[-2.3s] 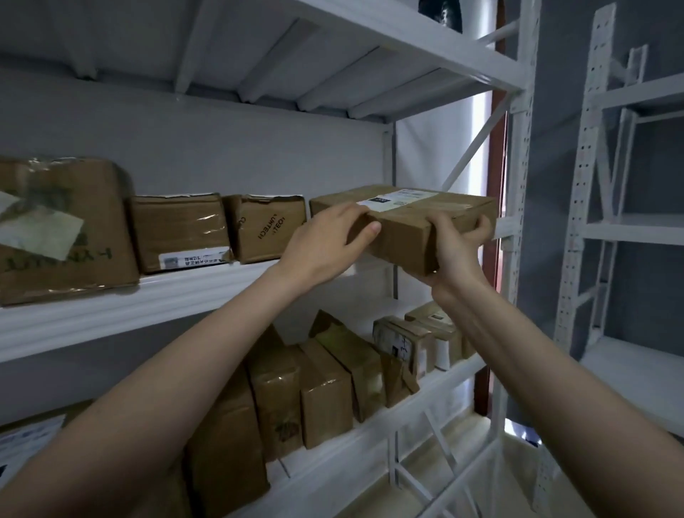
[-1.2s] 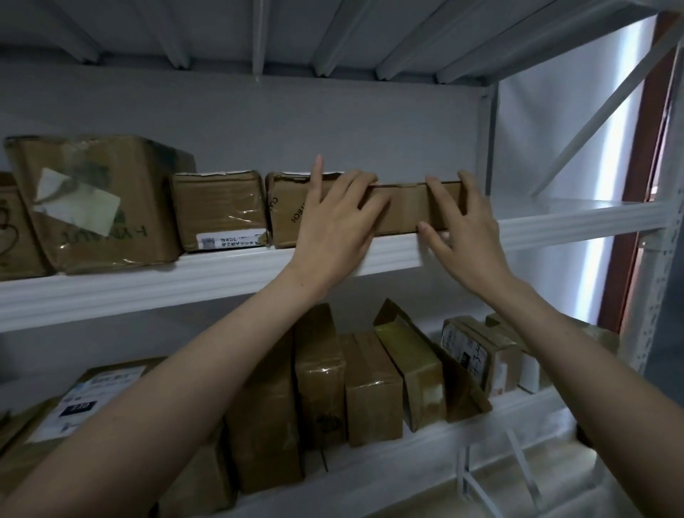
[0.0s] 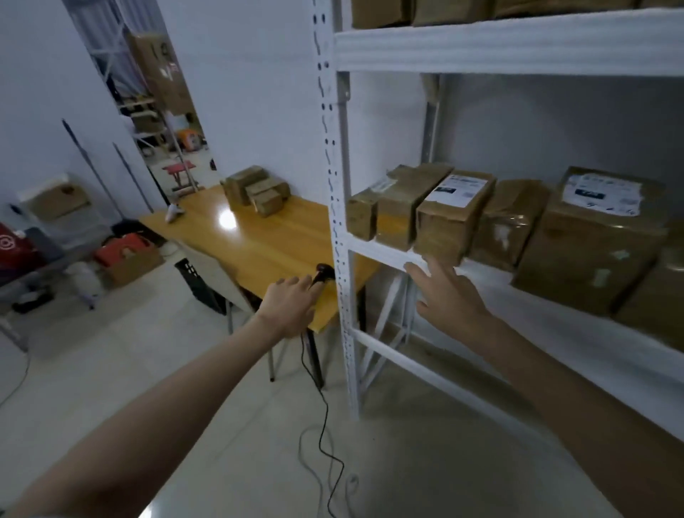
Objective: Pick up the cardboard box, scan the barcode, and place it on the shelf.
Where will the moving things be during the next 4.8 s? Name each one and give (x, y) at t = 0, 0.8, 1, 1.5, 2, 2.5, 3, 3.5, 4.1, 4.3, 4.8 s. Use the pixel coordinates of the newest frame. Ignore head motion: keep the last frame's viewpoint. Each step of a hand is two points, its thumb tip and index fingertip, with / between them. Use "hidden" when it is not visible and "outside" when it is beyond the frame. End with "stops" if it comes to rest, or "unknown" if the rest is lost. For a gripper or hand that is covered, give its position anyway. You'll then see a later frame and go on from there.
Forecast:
small cardboard box with white label: (268, 202) (268, 202) (268, 202) (268, 202) (268, 202) (268, 198) (275, 203) (254, 198) (220, 206) (238, 219) (283, 237)
left hand: (316, 305)/(322, 277) (173, 296)/(181, 277) (181, 276)/(186, 259) (208, 219)/(213, 208) (231, 206)/(236, 198) (238, 200)/(243, 194) (232, 203)/(239, 197) (209, 205)/(212, 198) (199, 205)/(206, 203) (217, 209)/(228, 211) (261, 228)/(268, 222)
right hand: (422, 290)/(409, 260) (214, 287)/(211, 272) (220, 266)/(215, 250) (247, 216)/(241, 203) (256, 208)/(254, 190) (251, 198)/(259, 190) (256, 200)/(263, 196) (237, 196)/(242, 191) (207, 207)/(207, 197) (221, 215)/(225, 206) (292, 239)/(307, 237)

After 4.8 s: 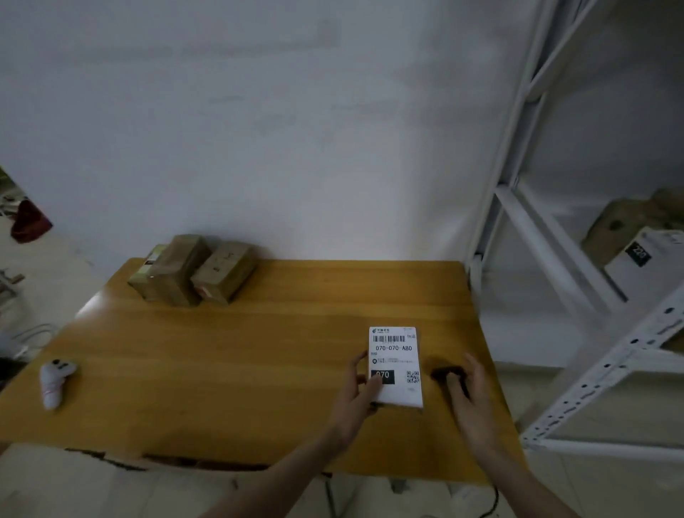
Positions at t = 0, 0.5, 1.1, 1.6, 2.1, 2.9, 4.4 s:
small cardboard box with white label: (394, 366) (351, 341) (377, 320) (389, 328) (374, 335) (596, 454) hidden
black corded barcode scanner: (453, 382) (458, 393) (406, 347) (433, 356) (443, 396) (445, 406) (445, 406)
left hand: (378, 378)/(370, 355) (339, 346)/(329, 325) (373, 331)/(362, 307) (380, 338)/(371, 312) (364, 347)/(356, 323) (574, 437)/(574, 419) unknown
right hand: (447, 373)/(459, 354) (446, 394)/(439, 385) (383, 345)/(384, 343) (413, 353)/(416, 355) (432, 390)/(438, 392) (624, 500)/(638, 476) unknown

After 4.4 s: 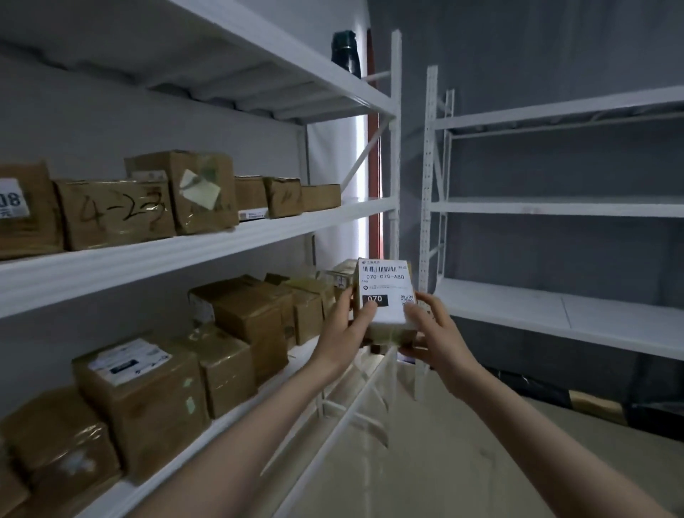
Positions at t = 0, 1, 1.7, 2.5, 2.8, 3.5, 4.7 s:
small cardboard box with white label: (385, 299) (366, 189) (353, 193) hidden hidden hidden hidden
left hand: (376, 300)/(376, 284) (359, 193)/(349, 194) (320, 268)/(312, 267) outside unknown
right hand: (404, 304)/(406, 292) (363, 194)/(360, 187) (316, 259)/(311, 249) outside unknown

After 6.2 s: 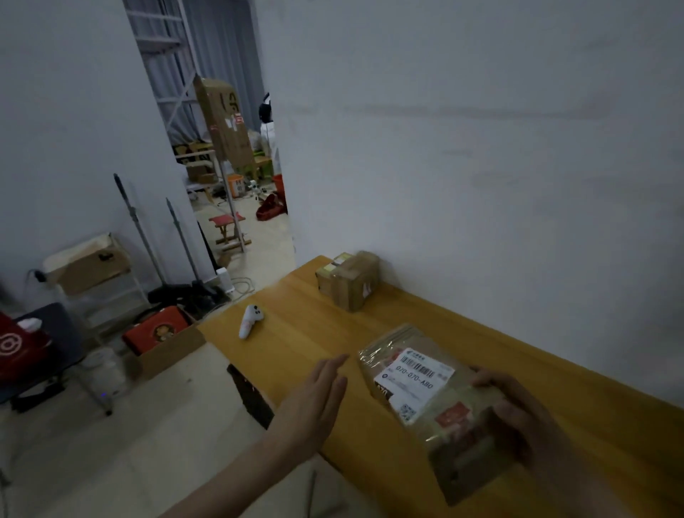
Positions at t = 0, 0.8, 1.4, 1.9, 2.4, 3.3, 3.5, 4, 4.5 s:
long cardboard box with red-printed tape: (438, 411) outside hidden hidden outside outside outside (544, 490) (476, 421)
left hand: (347, 374)/(354, 349) outside/(583, 512) unknown
right hand: (506, 446)/(472, 400) outside unknown

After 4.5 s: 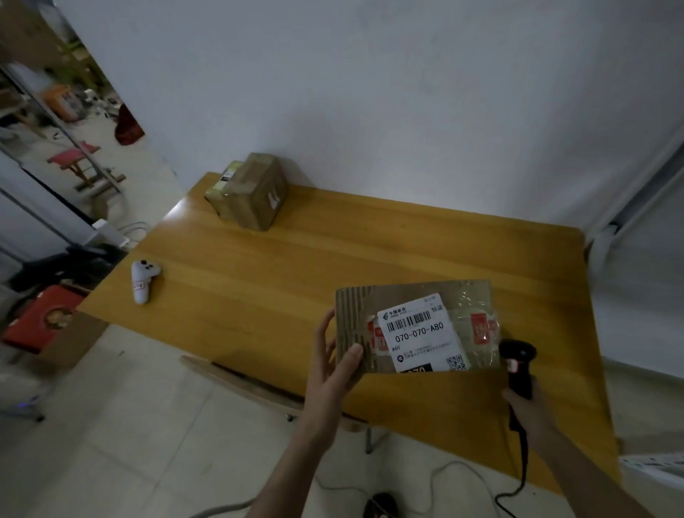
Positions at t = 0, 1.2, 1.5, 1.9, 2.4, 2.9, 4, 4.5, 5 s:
long cardboard box with red-printed tape: (417, 327) outside hidden hidden hidden hidden hidden hidden hidden
black corded barcode scanner: (518, 374) (520, 396) stops
left hand: (366, 351)/(341, 307) outside/(662, 500) unknown

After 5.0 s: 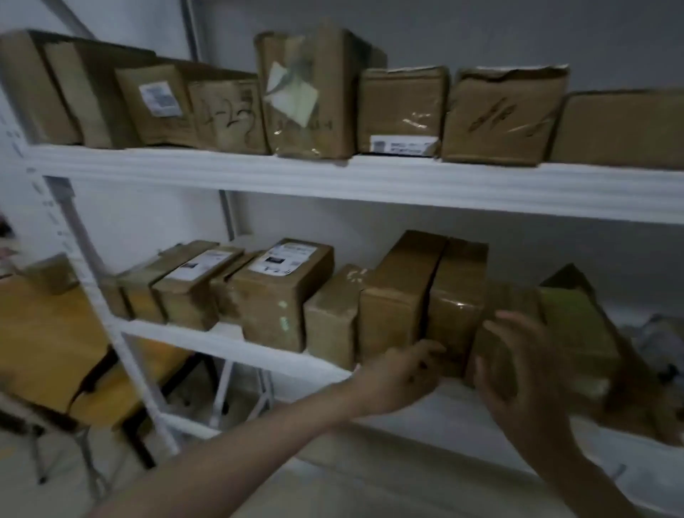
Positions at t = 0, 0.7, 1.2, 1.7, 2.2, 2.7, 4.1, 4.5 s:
left hand: (435, 374)/(436, 348) (43, 473)/(68, 445) outside outside outside outside outside outside
right hand: (477, 355)/(482, 321) (134, 457)/(134, 430) outside outside outside/(5, 281) (2, 281)/(13, 267) (36, 276)/(50, 267) (41, 265)/(54, 268)

